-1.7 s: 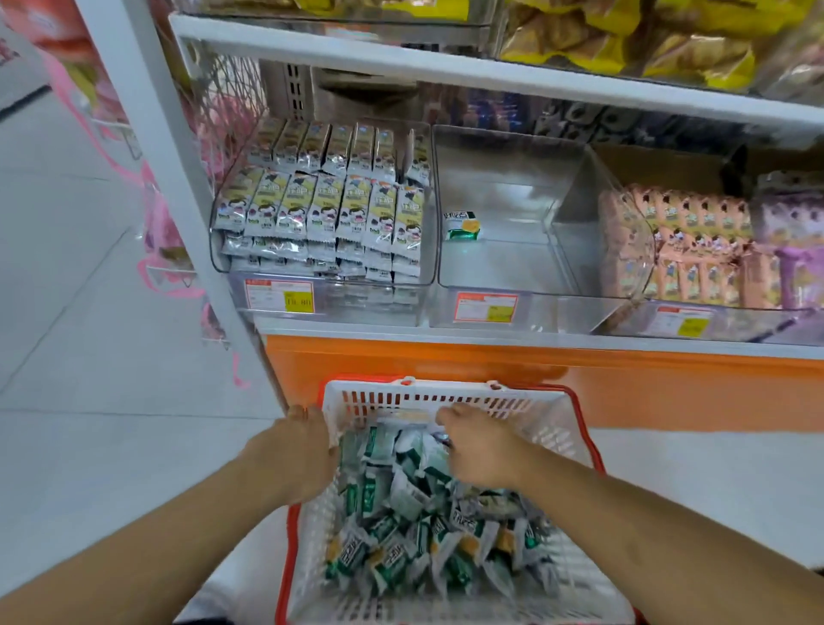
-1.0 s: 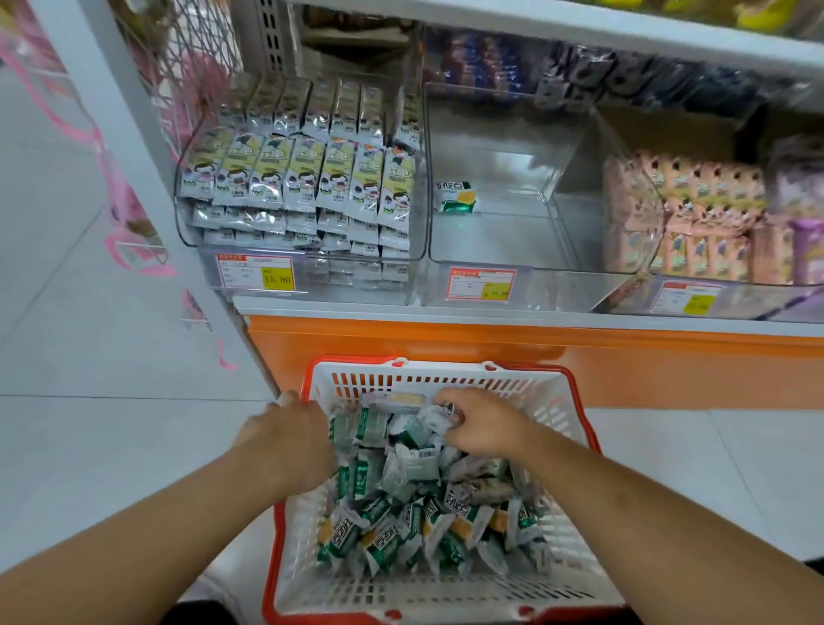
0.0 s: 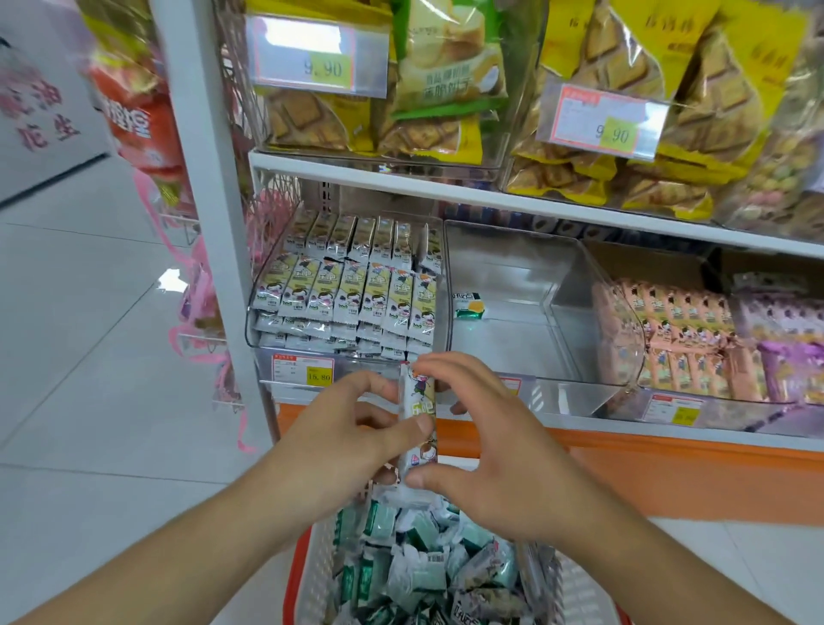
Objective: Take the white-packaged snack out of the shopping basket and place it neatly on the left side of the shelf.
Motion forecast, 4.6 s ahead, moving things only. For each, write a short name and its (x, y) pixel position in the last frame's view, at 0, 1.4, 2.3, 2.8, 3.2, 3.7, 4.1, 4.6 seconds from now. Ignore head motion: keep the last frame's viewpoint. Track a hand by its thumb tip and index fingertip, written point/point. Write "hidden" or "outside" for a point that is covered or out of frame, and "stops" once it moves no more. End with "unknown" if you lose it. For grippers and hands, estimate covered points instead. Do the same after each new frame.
white snack packet: (417, 423) (300, 214) (297, 222) stops
white snack packet: hidden hidden hidden (426, 499) (410, 454) (401, 433) (358, 283) (325, 220)
left hand: (437, 415)/(411, 400) (306, 413)/(295, 323) (352, 530)/(314, 481) (350, 498)/(332, 508) (415, 440)/(424, 454) (409, 403)/(414, 421) (295, 347)/(304, 330) (289, 353)/(308, 320)
right hand: (402, 475)/(408, 362) (272, 224)/(296, 188) (402, 533)/(408, 484) (416, 514)/(415, 491) (416, 501)/(427, 461) (389, 472)/(401, 390) (344, 308)/(359, 254) (309, 232)/(329, 202)

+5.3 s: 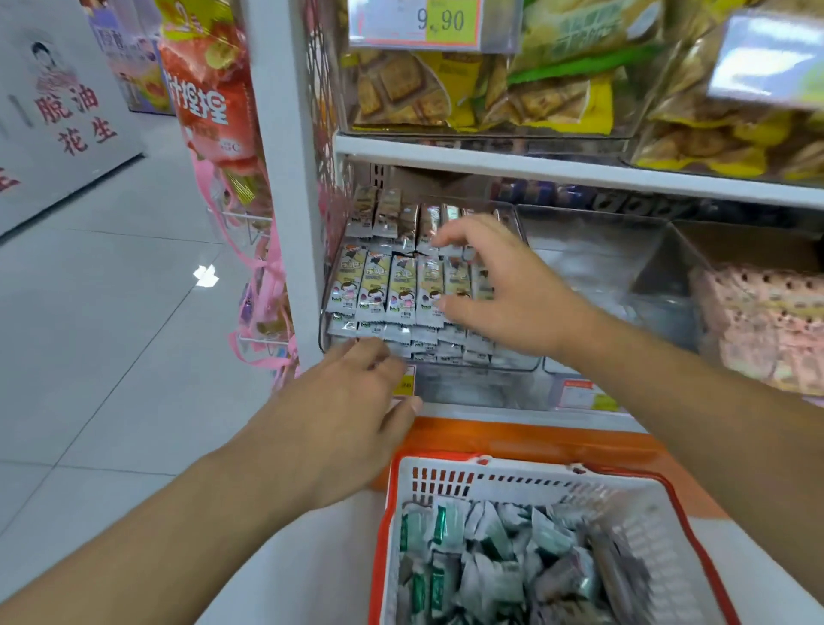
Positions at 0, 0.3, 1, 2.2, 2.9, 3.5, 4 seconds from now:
white snack packet: hidden hidden (603, 547) (511, 474) (524, 380) (415, 214) (410, 217)
left hand: (420, 390)/(412, 356) (443, 448)/(424, 433) (446, 557)/(377, 504) (542, 419)/(500, 434) (464, 358)/(446, 352) (402, 400)/(381, 332) (440, 397)/(417, 350)
right hand: (437, 301)/(432, 249) (568, 481)/(558, 466) outside/(603, 547) (556, 510)/(565, 505) (518, 425)/(535, 316) (392, 217)/(417, 194) (432, 231)/(433, 221)

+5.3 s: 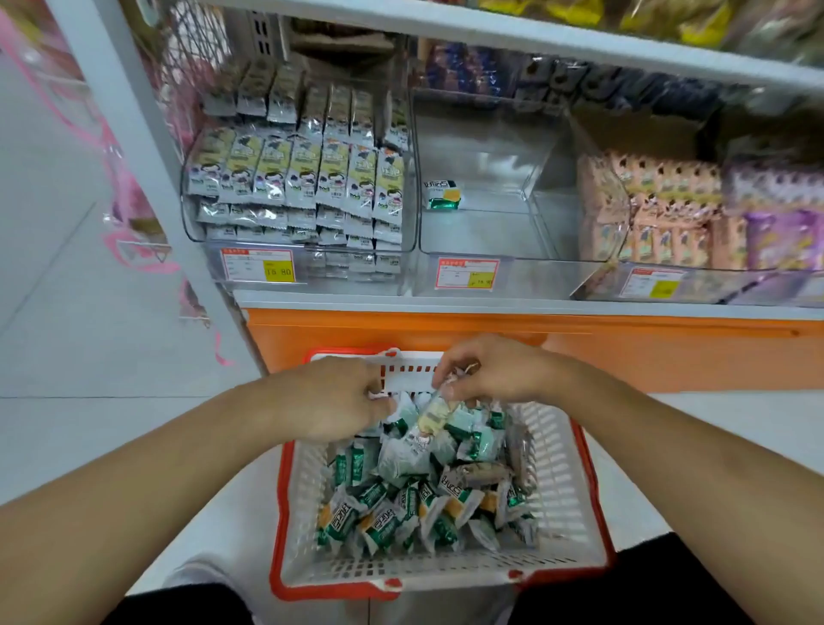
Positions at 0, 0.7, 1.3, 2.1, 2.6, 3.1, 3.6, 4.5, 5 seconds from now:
white snack packet: (438, 410) (378, 303) (334, 124) (314, 93) stops
white snack packet: (478, 475) (478, 475) (478, 475) (478, 475) (478, 475) (464, 484) (390, 398) (385, 320) (345, 95)
left hand: (398, 402)/(375, 404) (395, 292)/(389, 294) (254, 243)/(259, 214) (272, 243)/(264, 217) (353, 384)/(344, 369) (349, 447)/(330, 438) (374, 357)/(381, 392) (381, 278)/(392, 297) (270, 272)/(271, 214)
right hand: (439, 393)/(434, 387) (370, 353)/(375, 267) (316, 137)/(334, 79) (308, 105)/(322, 63) (476, 402)/(459, 399) (478, 491)/(474, 482) (433, 406)/(379, 391) (376, 369)/(382, 261) (330, 103)/(360, 84)

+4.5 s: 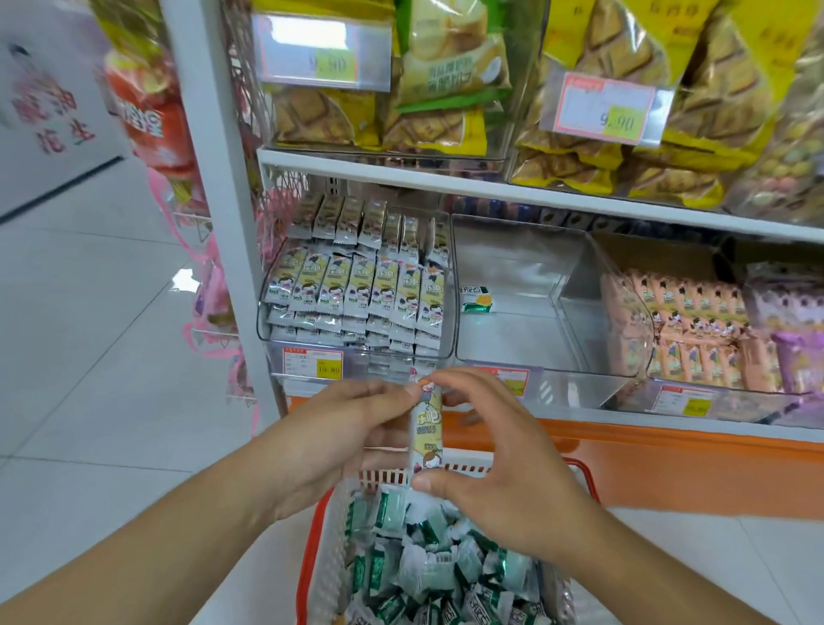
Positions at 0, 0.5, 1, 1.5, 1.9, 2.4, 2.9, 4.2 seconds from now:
white snack packet: (426, 432) (399, 231) (387, 222) stops
white snack packet: (548, 567) (548, 567) (548, 567) (548, 567) (546, 572) (544, 578) (479, 521) (438, 350)
left hand: (424, 393)/(431, 406) (332, 383)/(332, 325) (344, 392)/(320, 351) (381, 417)/(378, 385) (357, 547)/(336, 507) (360, 545)/(340, 509) (495, 541)/(479, 519) (383, 351)/(387, 354)
right hand: (415, 480)/(427, 379) (388, 238)/(413, 222) (374, 227)/(390, 196) (450, 297)/(446, 287) (557, 587)/(543, 565) (562, 581)/(551, 573) (454, 493)/(468, 508) (430, 391)/(450, 311)

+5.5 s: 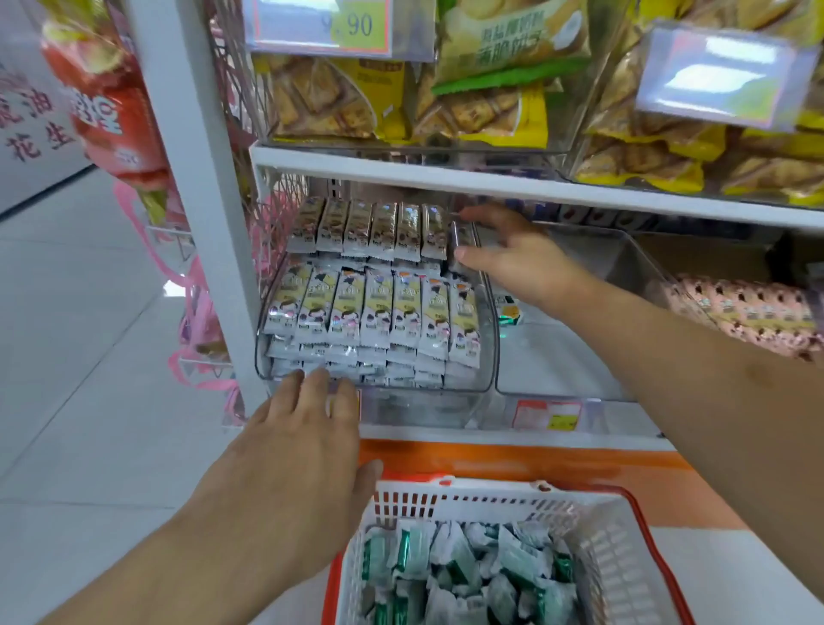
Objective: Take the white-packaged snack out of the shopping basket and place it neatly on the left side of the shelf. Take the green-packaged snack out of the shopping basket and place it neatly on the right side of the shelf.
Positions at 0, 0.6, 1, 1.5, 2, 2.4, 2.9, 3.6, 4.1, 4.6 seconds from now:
green snack packet: hidden hidden outside outside (545, 564) (597, 405) (538, 307) stops
left hand: (391, 442)/(356, 353) (398, 595)/(372, 539) outside/(352, 577) (379, 624)/(352, 591) (534, 596)/(491, 550) (576, 457)/(561, 402) (538, 497)/(541, 439) (569, 456)/(585, 385) (417, 567)/(385, 508) (405, 599)/(365, 552)
right hand: (454, 246)/(459, 212) (528, 579)/(521, 569) outside outside (567, 608)/(539, 546) (590, 428)/(591, 377) (550, 313)/(538, 296) (589, 331)/(578, 321) (630, 623)/(593, 593) (608, 615)/(579, 577)

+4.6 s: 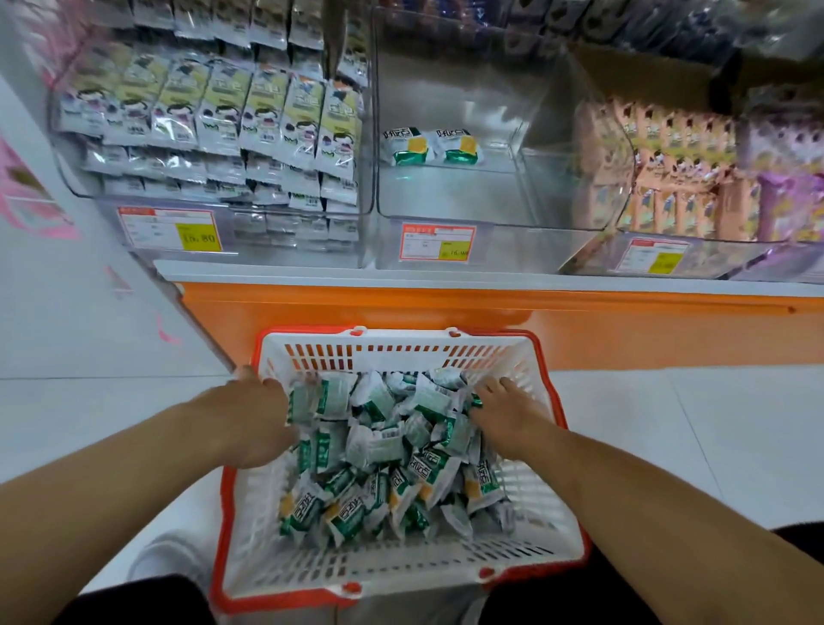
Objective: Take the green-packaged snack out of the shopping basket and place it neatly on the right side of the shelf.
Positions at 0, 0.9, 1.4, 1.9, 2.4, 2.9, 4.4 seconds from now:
white snack packet: hidden (419, 398) (340, 255) (279, 208) (266, 202) outside outside
left hand: (301, 424)/(267, 391) (416, 409)/(403, 372) (371, 272)/(377, 308) (328, 245)/(327, 246) (319, 215)/(342, 240) (262, 228)/(249, 143) (259, 338)/(235, 265)
right hand: (503, 431)/(484, 407) (404, 287)/(416, 342) (365, 341)/(355, 198) (376, 284)/(385, 240) (300, 308)/(339, 199) (347, 74)/(379, 5) (341, 29)/outside

